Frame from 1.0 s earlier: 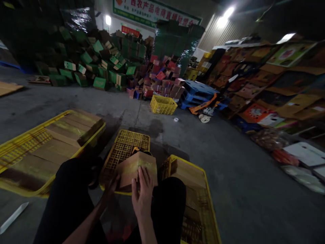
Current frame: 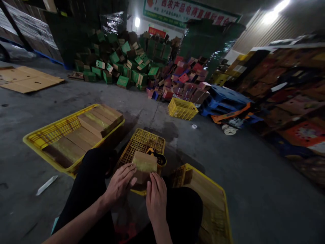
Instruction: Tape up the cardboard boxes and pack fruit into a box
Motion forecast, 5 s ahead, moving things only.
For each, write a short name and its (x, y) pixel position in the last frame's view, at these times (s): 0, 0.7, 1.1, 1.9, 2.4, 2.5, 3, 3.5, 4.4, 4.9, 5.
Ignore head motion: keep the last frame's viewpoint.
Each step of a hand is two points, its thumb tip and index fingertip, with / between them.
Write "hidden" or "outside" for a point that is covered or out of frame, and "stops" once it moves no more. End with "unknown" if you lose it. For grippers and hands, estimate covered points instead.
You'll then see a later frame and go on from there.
left hand: (134, 179)/(139, 169) (134, 182)/(138, 171) (134, 179)/(138, 168) (141, 171)/(145, 160) (138, 169)/(143, 159) (138, 169)/(143, 160) (142, 185)/(147, 164) (143, 186)/(145, 162) (143, 187)/(146, 165) (133, 181)/(138, 169) (133, 181)/(138, 169)
right hand: (149, 183)/(149, 173) (134, 164)/(131, 157) (150, 170)/(147, 162) (150, 172)/(151, 162) (149, 169)/(147, 161) (152, 172)/(151, 163) (153, 174)/(156, 163) (151, 187)/(154, 176) (151, 186)/(151, 174) (152, 173)/(153, 163) (149, 172)/(149, 162)

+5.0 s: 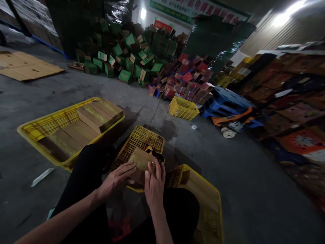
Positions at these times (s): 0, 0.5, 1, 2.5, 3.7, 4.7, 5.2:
brown cardboard box: (141, 167) (142, 166) (142, 167) (146, 173) (140, 178) stops
left hand: (131, 181)/(136, 168) (129, 178)/(135, 174) (127, 175)/(127, 164) (124, 168)/(126, 159) (135, 184)/(136, 171) (126, 170)/(125, 160) (117, 164)/(123, 161)
right hand: (147, 172)/(148, 162) (131, 159)/(130, 152) (129, 172)/(128, 161) (139, 184)/(149, 169) (150, 187)/(156, 182) (145, 184)/(151, 178) (121, 173)/(124, 162)

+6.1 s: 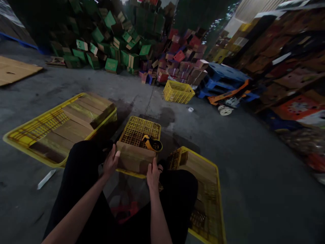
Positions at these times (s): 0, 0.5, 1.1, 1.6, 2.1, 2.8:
left hand: (118, 154)/(115, 146) (137, 165)/(137, 155) (136, 168)/(137, 158) (118, 165)/(113, 154) (110, 155)/(113, 154) (115, 158)/(113, 153)
right hand: (151, 164)/(153, 158) (149, 164)/(152, 156) (146, 169)/(150, 162) (143, 169)/(148, 161) (120, 165)/(121, 156) (138, 170)/(142, 160)

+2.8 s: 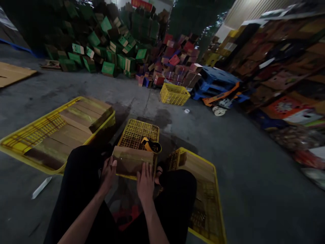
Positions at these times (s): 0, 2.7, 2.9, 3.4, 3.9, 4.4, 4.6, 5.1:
brown cardboard box: (133, 162) (136, 160) (135, 160) (133, 162) (134, 164) (147, 164) (148, 164) (141, 159)
left hand: (115, 162)/(113, 156) (110, 149)/(115, 149) (109, 149)/(114, 150) (112, 150)/(114, 152) (117, 155)/(116, 153) (128, 157)/(125, 154) (135, 165)/(136, 153) (130, 171)/(134, 156)
right hand: (139, 172)/(143, 163) (118, 161)/(122, 151) (114, 161)/(115, 150) (141, 166)/(147, 158) (154, 166)/(155, 161) (155, 167)/(160, 155) (148, 166)/(154, 155) (143, 172)/(142, 159)

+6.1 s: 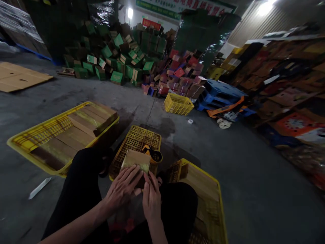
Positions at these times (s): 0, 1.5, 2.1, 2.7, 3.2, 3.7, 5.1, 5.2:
left hand: (140, 188)/(144, 172) (136, 178)/(135, 158) (132, 185)/(133, 161) (135, 184)/(137, 163) (134, 183)/(142, 166) (135, 185)/(141, 164) (124, 165)/(125, 155) (119, 161)/(122, 154)
right hand: (146, 183)/(144, 172) (147, 173)/(144, 163) (136, 167)/(135, 158) (141, 174)/(143, 162) (140, 182)/(143, 169) (140, 180)/(145, 167) (135, 172)/(144, 160) (127, 170)/(134, 158)

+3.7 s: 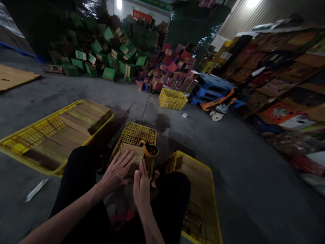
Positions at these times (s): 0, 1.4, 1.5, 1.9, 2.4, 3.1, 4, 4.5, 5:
brown cardboard box: (131, 161) (138, 159) (135, 159) (127, 160) (128, 160) (134, 162) (132, 162) stops
left hand: (133, 177)/(137, 157) (121, 159)/(121, 150) (116, 156)/(119, 149) unknown
right hand: (137, 171)/(141, 160) (132, 165)/(140, 153) (124, 164)/(131, 152) (113, 165)/(114, 156) (142, 167)/(147, 162) (140, 166)/(151, 161) (129, 164)/(132, 156) (141, 165)/(149, 158) (131, 174)/(134, 163)

